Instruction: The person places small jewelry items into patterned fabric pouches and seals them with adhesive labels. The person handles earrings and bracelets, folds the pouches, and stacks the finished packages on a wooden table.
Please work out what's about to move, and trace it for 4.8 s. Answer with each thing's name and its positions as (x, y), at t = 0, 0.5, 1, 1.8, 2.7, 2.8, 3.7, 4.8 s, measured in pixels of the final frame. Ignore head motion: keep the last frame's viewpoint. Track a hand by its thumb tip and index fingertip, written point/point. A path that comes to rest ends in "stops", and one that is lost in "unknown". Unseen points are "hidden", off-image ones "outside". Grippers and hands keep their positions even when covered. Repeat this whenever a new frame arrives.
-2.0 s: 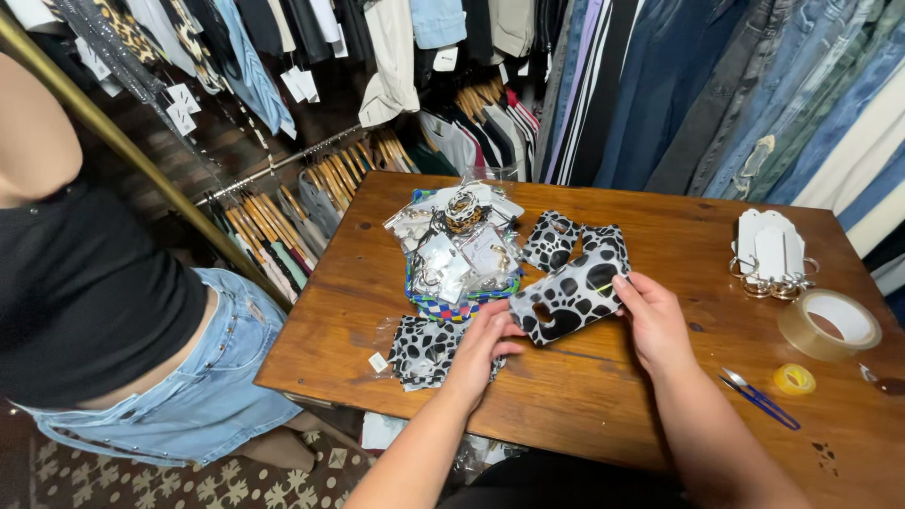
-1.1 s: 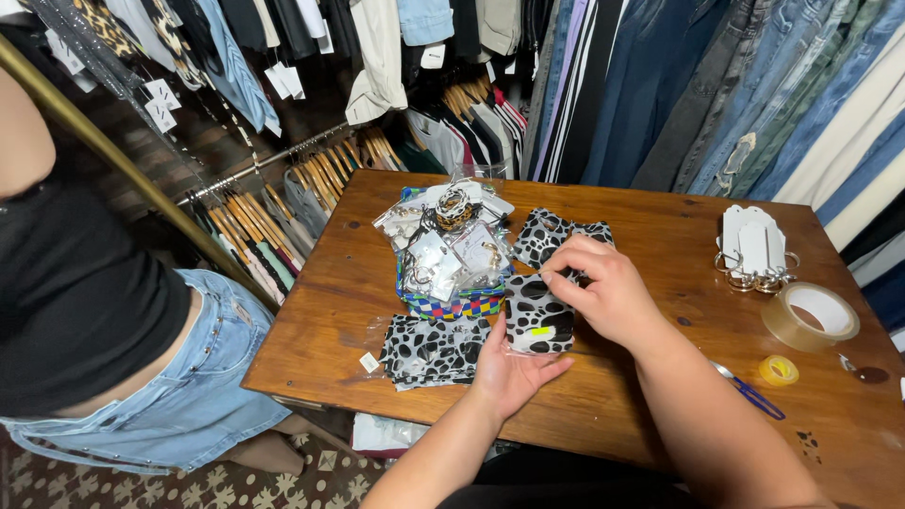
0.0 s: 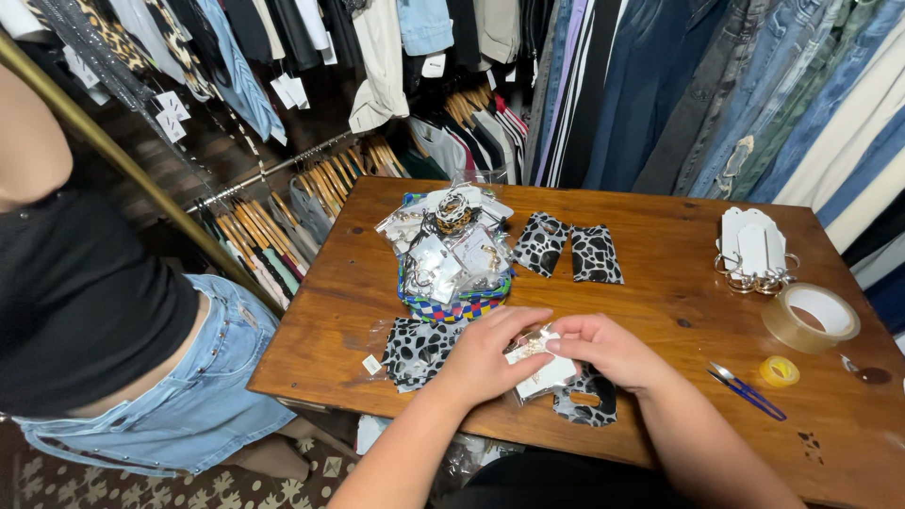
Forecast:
black and gray spotted pouch: (585, 394) (585, 394) (585, 394) (585, 394) (585, 394) (585, 372) (565, 353) (463, 359)
bagged earring card with yellow sticker: (540, 363) (531, 315) (435, 268) (459, 259) (472, 263) stops
left hand: (549, 357)/(551, 313) (519, 313)/(520, 302) (412, 266)/(410, 265) (446, 249)/(443, 241) (459, 256)/(458, 245) (459, 257)/(456, 245) (477, 316)/(470, 293) (464, 368)/(463, 370)
right hand: (550, 346)/(543, 353) (532, 337)/(528, 310) (557, 333)/(545, 317) (560, 338)/(549, 326) (591, 319)/(588, 301) (588, 340)/(592, 317) (572, 328)/(566, 306) (486, 350)/(481, 313)

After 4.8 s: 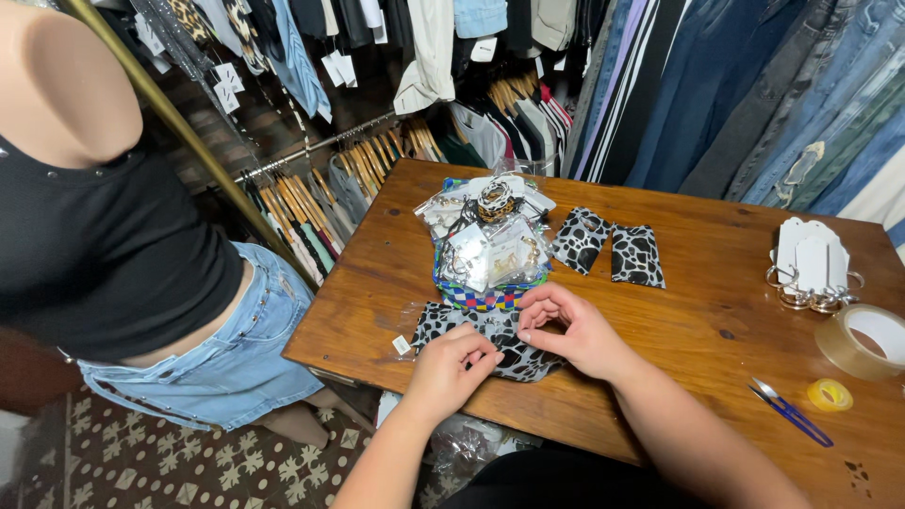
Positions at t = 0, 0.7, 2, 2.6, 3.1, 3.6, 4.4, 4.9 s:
black and gray spotted pouch: (506, 346) (473, 336) stops
black and gray spotted pouch: (580, 240) (580, 240) (582, 256) (637, 309) (623, 299) (604, 299) (609, 287) (647, 268)
left hand: (495, 356)/(494, 359) (427, 335)/(426, 345) (482, 342)/(477, 321) (576, 327)/(574, 325) (552, 323)/(570, 315) (579, 316)/(582, 312) (585, 307)/(583, 279) (561, 283)/(560, 281)
right hand: (520, 340)/(518, 303) (548, 320)/(544, 308) (591, 275)/(584, 265) (668, 291)/(670, 282) (657, 277)/(656, 263) (602, 267)/(599, 258) (618, 251)/(611, 246) (694, 226)/(688, 214)

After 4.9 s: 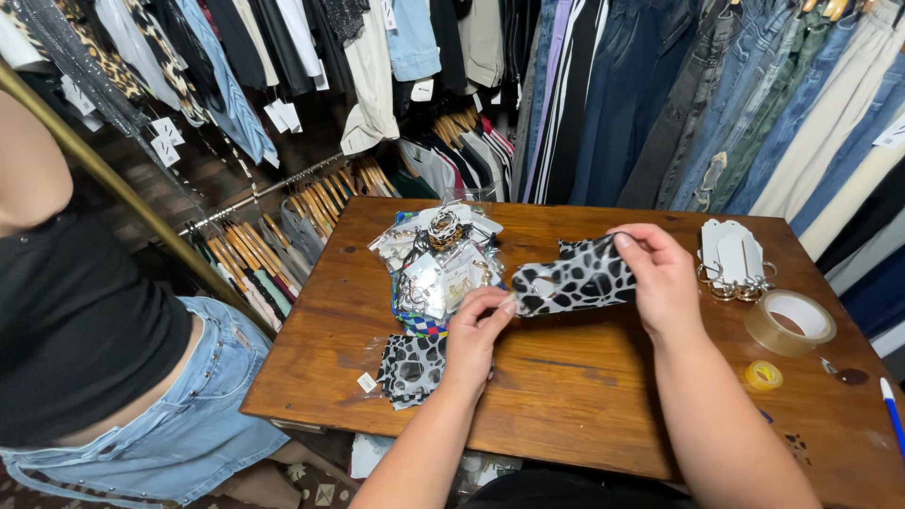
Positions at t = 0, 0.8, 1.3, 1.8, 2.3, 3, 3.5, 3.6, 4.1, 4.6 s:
black and gray spotted pouch: (575, 280) (582, 381) stops
white card with silver earrings: (534, 290) (529, 322) (515, 335) (507, 320) (513, 317) (512, 314) (398, 226) (397, 215) (445, 207) (444, 217)
left hand: (512, 303)/(511, 300) (502, 325)/(512, 321) (494, 317)/(507, 310) (497, 310)/(504, 296) (503, 308)/(500, 284) (508, 316)/(505, 314) (392, 240)/(391, 231) (392, 231)/(388, 218) (433, 213)/(436, 197) (437, 221)/(431, 211)
right hand: (621, 237)/(614, 228) (583, 324)/(583, 306) (530, 320)/(516, 304) (532, 327)/(523, 312) (532, 329)/(525, 320) (536, 321)/(531, 310) (534, 335)/(527, 306) (535, 337)/(527, 310) (551, 342)/(544, 317) (559, 342)/(553, 317)

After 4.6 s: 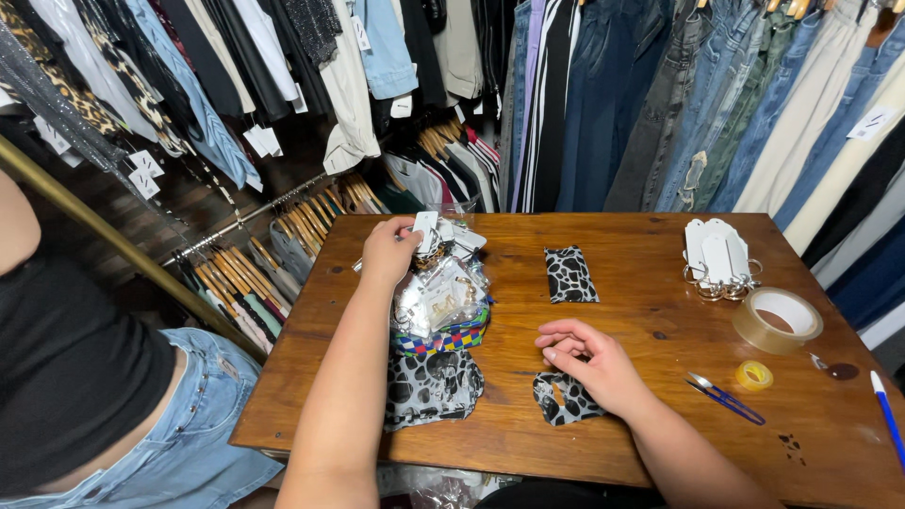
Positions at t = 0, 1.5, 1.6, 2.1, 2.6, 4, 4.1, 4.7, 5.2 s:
black and gray spotted pouch: (567, 399) (470, 388) (466, 389) (453, 386) (459, 350) (356, 414) (337, 415) (357, 400) (357, 400)
left hand: (420, 236)/(414, 226) (462, 377)/(454, 359) (455, 366)/(451, 365) (455, 338)/(463, 342) (475, 370)/(459, 395) (390, 375)/(384, 371) (390, 373)/(377, 355) (420, 410)/(403, 378) (409, 414)/(397, 387)
right hand: (547, 354)/(540, 328) (533, 368)/(535, 363) (531, 371)/(534, 365) (533, 382)/(531, 374) (527, 368)/(532, 366) (451, 390)/(442, 368) (433, 406)/(420, 386) (443, 438)/(433, 387) (530, 330)/(531, 313)

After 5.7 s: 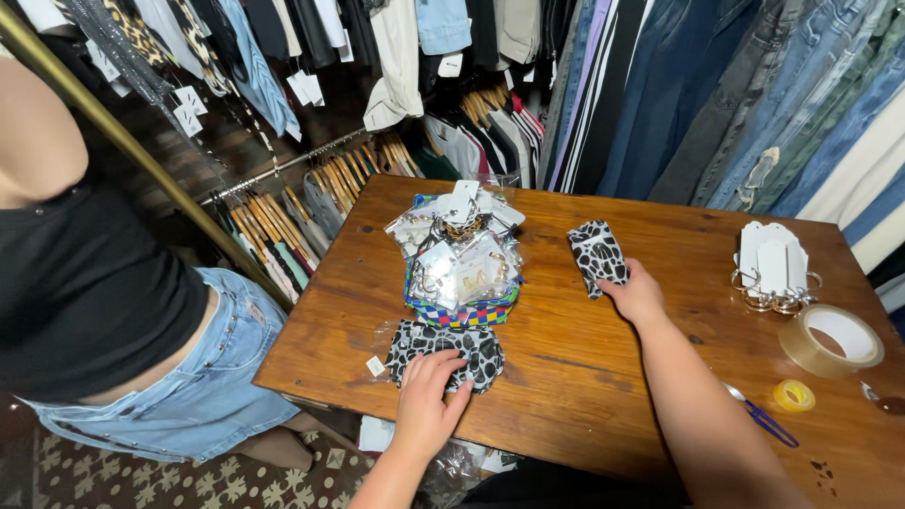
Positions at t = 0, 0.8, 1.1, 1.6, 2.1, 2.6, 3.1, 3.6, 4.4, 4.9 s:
black and gray spotted pouch: (598, 257) (541, 325) (536, 325) (532, 326) (532, 329) (531, 330) (529, 341) (534, 340) (524, 329) (533, 334)
left hand: (469, 381)/(465, 362) (525, 330)/(523, 313) (520, 335)/(510, 337) (516, 331)/(510, 311) (528, 342)/(515, 342) (524, 350)/(520, 337) (497, 326)/(492, 327) (529, 355)/(527, 348) (488, 327)/(490, 331) (486, 334)/(491, 338)
right hand: (598, 281)/(616, 265) (557, 335)/(556, 307) (552, 335)/(550, 309) (552, 340)/(548, 313) (552, 338)/(548, 311) (553, 336)/(550, 311) (551, 338)/(552, 317) (551, 338)/(552, 320) (551, 362)/(547, 337) (572, 344)/(568, 340)

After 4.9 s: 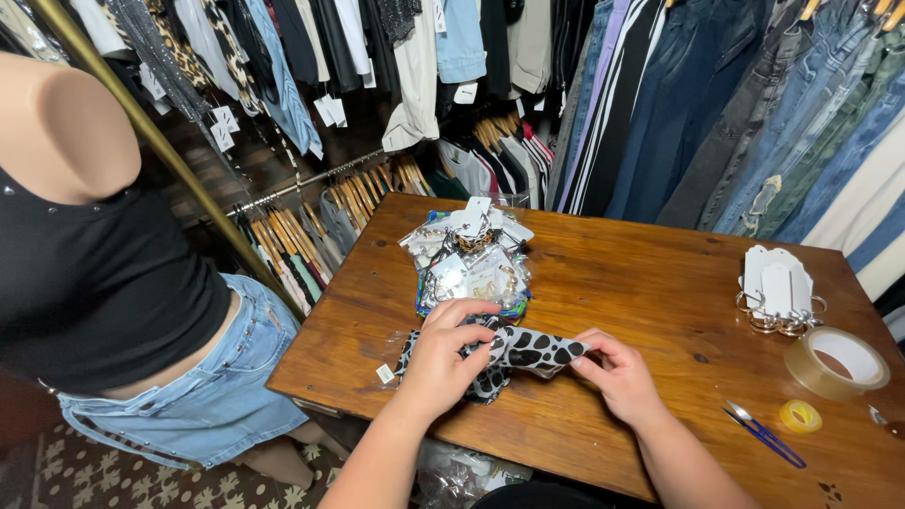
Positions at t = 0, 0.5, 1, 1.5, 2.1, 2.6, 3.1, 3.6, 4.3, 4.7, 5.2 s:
black and gray spotted pouch: (534, 349) (559, 386) (558, 401) (558, 401) (558, 401) (558, 401) (558, 401) (558, 401) (569, 415) (569, 408) (501, 350)
bagged card with gold earrings: (498, 344) (475, 303) (515, 349) (507, 280) (474, 231) (477, 243) (478, 251) stops
left hand: (488, 345)/(493, 349) (441, 295)/(441, 297) (498, 330)/(499, 331) (463, 310)/(463, 292) (486, 325)/(488, 300) (484, 323)/(485, 303) (475, 322)/(480, 304) (464, 339)/(466, 326) (463, 386)/(459, 367) (479, 397)/(476, 378) (499, 382)/(499, 394)
right hand: (573, 360)/(569, 356) (602, 383)/(603, 388) (554, 380)/(545, 349) (547, 284)/(545, 271) (505, 224)/(500, 220) (505, 242)/(501, 233) (507, 259)/(505, 237) (553, 311)/(551, 296) (599, 414)/(599, 412) (599, 418)/(591, 409) (532, 385)/(537, 354)

